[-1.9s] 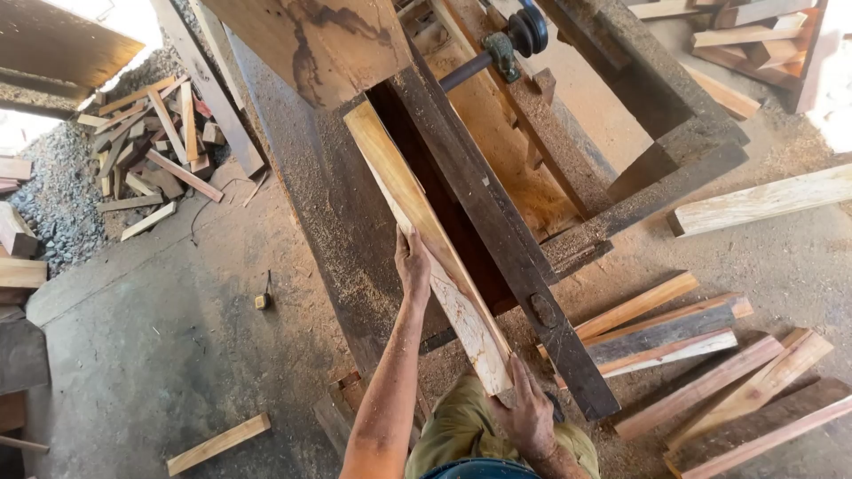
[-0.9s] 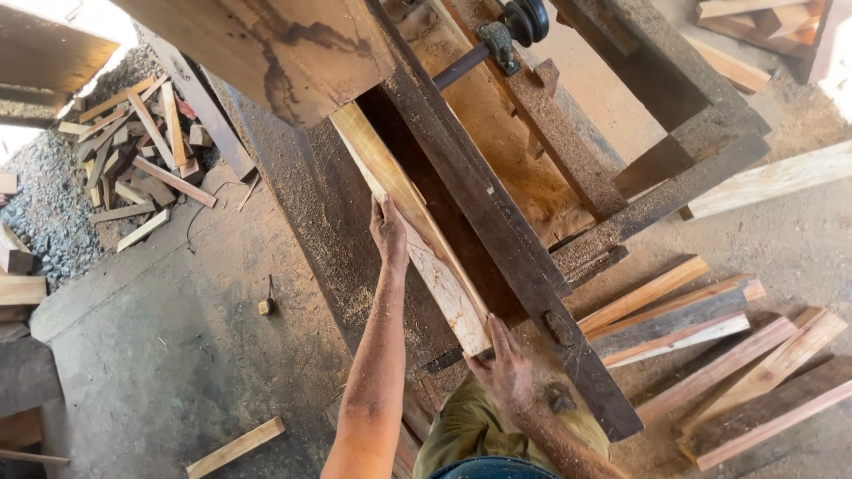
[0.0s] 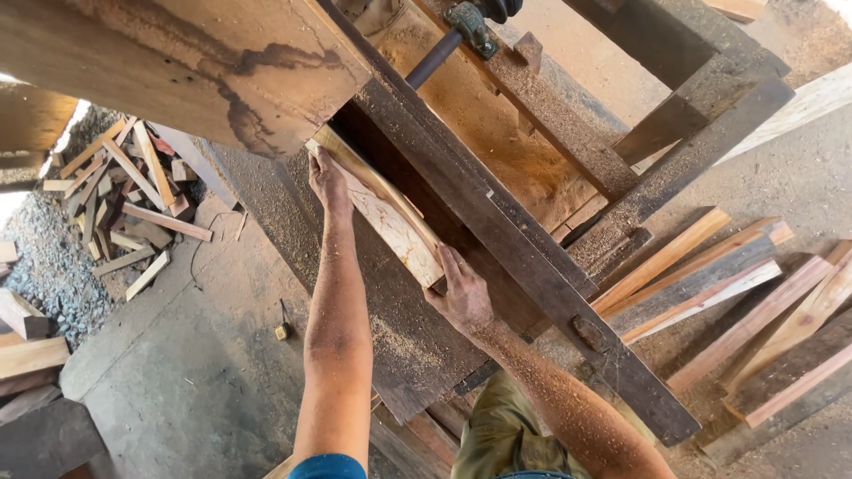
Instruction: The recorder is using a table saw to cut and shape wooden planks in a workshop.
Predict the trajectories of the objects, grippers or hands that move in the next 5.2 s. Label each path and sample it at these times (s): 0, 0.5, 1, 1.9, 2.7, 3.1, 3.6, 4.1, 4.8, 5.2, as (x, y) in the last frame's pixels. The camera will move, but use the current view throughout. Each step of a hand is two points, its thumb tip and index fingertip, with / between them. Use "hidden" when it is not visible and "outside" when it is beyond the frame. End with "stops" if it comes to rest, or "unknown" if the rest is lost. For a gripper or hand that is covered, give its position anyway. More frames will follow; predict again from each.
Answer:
pale two-toned wooden plank: (369, 198) (394, 232) (435, 271) (423, 257) (389, 221) (381, 214) (373, 205) (364, 196) (400, 302) (380, 353)
left hand: (315, 149)/(312, 143) (355, 194)/(346, 188) (422, 273)/(405, 261) (391, 238)/(379, 230) (343, 179)/(336, 172) (328, 165)/(326, 157) (318, 151)/(314, 145) (294, 129)/(289, 126) (468, 387)/(464, 353) (394, 406)/(435, 356)
right hand: (422, 290)/(446, 244) (470, 343)/(492, 303) (542, 436)/(568, 384) (511, 407)/(533, 352) (452, 328)/(474, 279) (436, 302)/(454, 254) (417, 280)/(440, 237) (400, 263)/(419, 229) (516, 450)/(498, 442) outside

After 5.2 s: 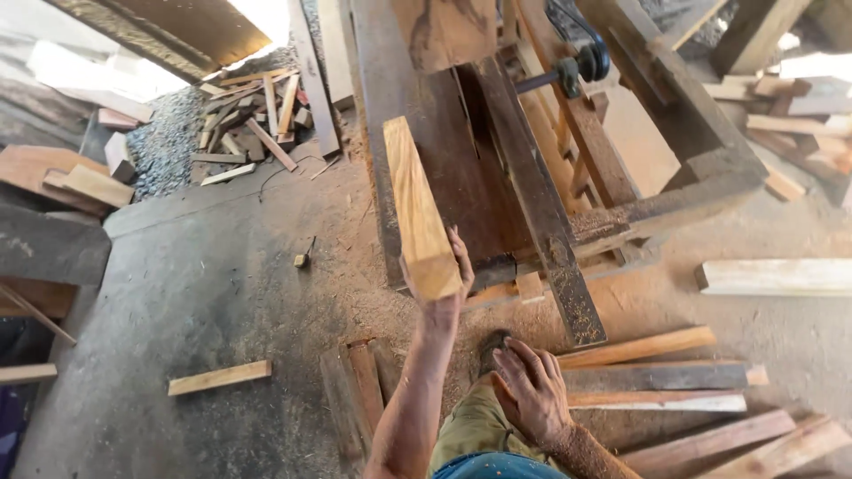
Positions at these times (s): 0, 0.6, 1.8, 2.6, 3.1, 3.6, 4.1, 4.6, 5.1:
pale two-toned wooden plank: (415, 204) (402, 207) (486, 256) (470, 218) (471, 210) (469, 204) (467, 196) (459, 175) (456, 158)
left hand: (402, 248)/(447, 229) (391, 238)/(424, 214) (501, 343)/(483, 322) (467, 272)/(465, 264) (467, 262)/(466, 256) (472, 257)/(464, 249) (469, 242)/(460, 238) (458, 209)/(453, 211) (453, 180)/(450, 182)
right hand: (495, 375)/(500, 349) (503, 394)/(508, 366) (507, 394)/(544, 359) (484, 351)/(523, 318) (486, 337)/(522, 306) (486, 337)/(522, 304) (481, 317)/(519, 289) (472, 281)/(505, 251) (463, 246)/(497, 221)

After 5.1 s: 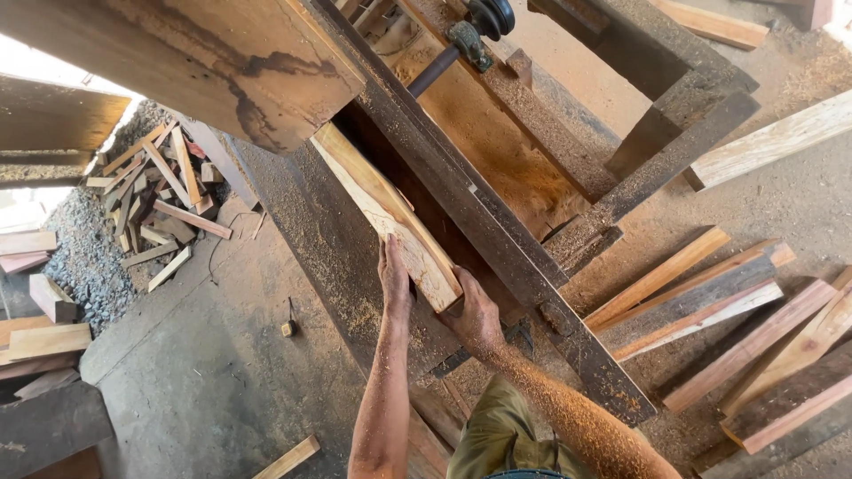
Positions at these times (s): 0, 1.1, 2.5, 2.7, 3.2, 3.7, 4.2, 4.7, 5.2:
pale two-toned wooden plank: (381, 210) (373, 187) (366, 299) (384, 352) (366, 368) (411, 355) (429, 289) (425, 266) (419, 258)
left hand: (389, 238)/(386, 229) (353, 180)/(351, 177) (381, 341)/(411, 316) (386, 378)/(417, 353) (350, 396)/(394, 366) (394, 382)/(432, 345) (439, 334)/(431, 315) (440, 325)/(432, 308) (431, 307)/(424, 292)
right hand: (433, 313)/(458, 267) (459, 359)/(481, 313) (520, 448)/(521, 400) (555, 462)/(557, 413) (573, 453)/(577, 406) (568, 453)/(561, 409) (520, 415)/(510, 387) (518, 405)/(517, 373) (509, 382)/(510, 356)

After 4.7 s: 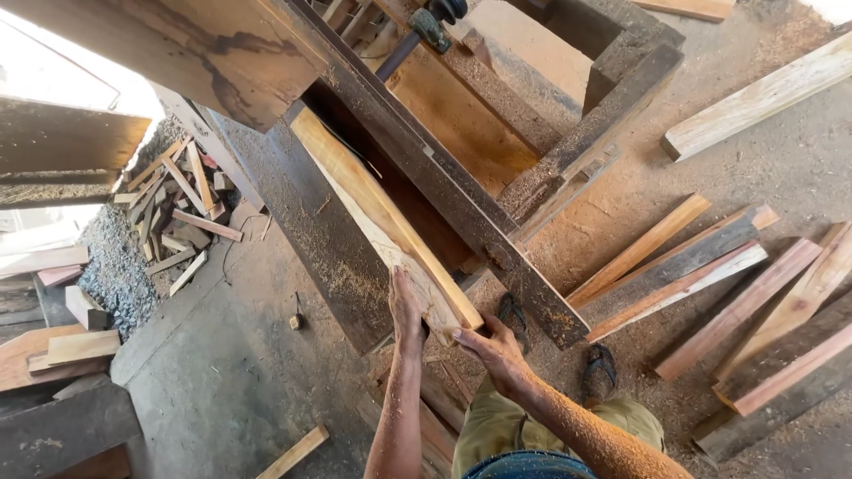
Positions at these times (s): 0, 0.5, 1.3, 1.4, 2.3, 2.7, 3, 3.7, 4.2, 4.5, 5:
pale two-toned wooden plank: (379, 220) (376, 214) (381, 213) (380, 214) (374, 204) (370, 199) (362, 186) (346, 190) (492, 319) (500, 310) (473, 289)
left hand: (395, 271)/(395, 265) (389, 258)/(389, 252) (395, 256)/(394, 251) (395, 259)/(394, 252) (383, 237)/(384, 235) (375, 225)/(375, 221) (362, 207)/(364, 206) (354, 220)/(349, 219) (449, 285)/(431, 271) (451, 256)/(423, 256) (427, 236)/(405, 232)
right hand: (459, 332)/(471, 317) (452, 313)/(465, 303) (455, 313)/(473, 303) (455, 313)/(471, 302) (444, 288)/(469, 280) (432, 274)/(457, 267) (420, 258)/(427, 267) (398, 265)/(427, 256) (604, 434)/(611, 408) (603, 422)/(608, 399) (576, 408)/(586, 387)

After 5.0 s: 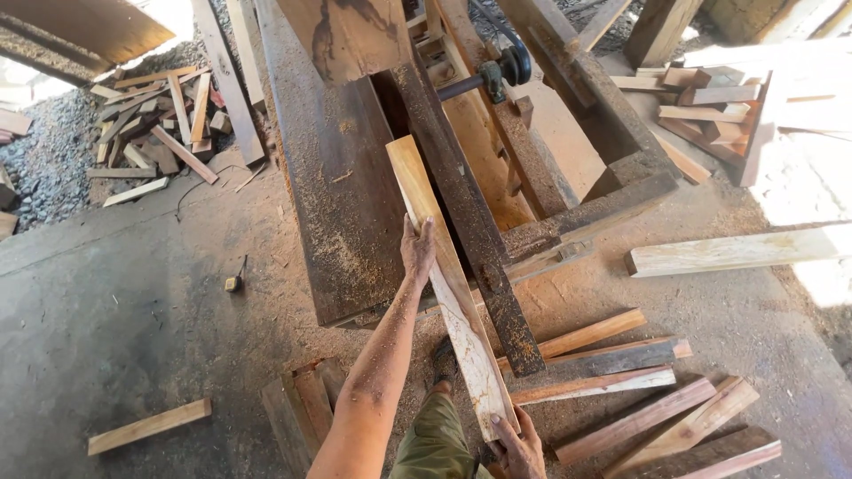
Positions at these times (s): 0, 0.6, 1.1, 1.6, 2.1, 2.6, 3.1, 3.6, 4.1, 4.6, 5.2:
pale two-toned wooden plank: (447, 282) (444, 272) (443, 264) (443, 263) (442, 262) (439, 259) (436, 245) (433, 228) (433, 223) (430, 213) (428, 212)
left hand: (429, 220)/(408, 210) (428, 210)/(411, 200) (428, 204)/(405, 196) (426, 209)/(410, 200) (424, 203)/(404, 197) (423, 200)/(398, 201) (419, 190)/(395, 187) (418, 185)/(393, 186) (418, 178)/(392, 179) (435, 212)/(412, 214) (432, 208)/(413, 210)
right hand: (496, 418)/(508, 408) (494, 406)/(505, 394) (489, 393)/(500, 387) (492, 401)/(504, 390) (491, 399)/(505, 394) (492, 399)/(500, 402) (463, 415)/(495, 379) (460, 367)/(464, 347) (460, 354)/(462, 335) (460, 345)/(461, 319) (454, 340)/(456, 316)

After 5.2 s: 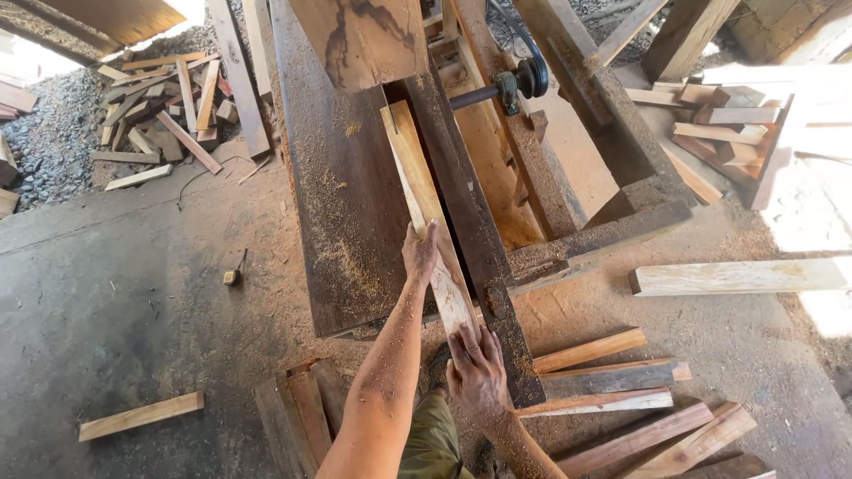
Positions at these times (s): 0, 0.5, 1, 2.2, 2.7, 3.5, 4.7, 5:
pale two-toned wooden plank: (429, 224) (427, 221) (424, 214) (425, 220) (423, 212) (420, 206) (415, 199) (416, 194)
left hand: (433, 220)/(413, 219) (432, 217)/(410, 217) (430, 212)/(413, 213) (441, 241)/(417, 240) (440, 237)/(422, 236) (437, 231)/(423, 229) (436, 229)/(410, 228) (442, 243)/(418, 242)
right hand: (451, 358)/(454, 333) (452, 352)/(453, 328) (449, 346)/(449, 325) (485, 348)/(465, 327) (478, 345)/(461, 322) (468, 343)/(460, 316) (463, 322)/(452, 298) (461, 316)/(454, 293)

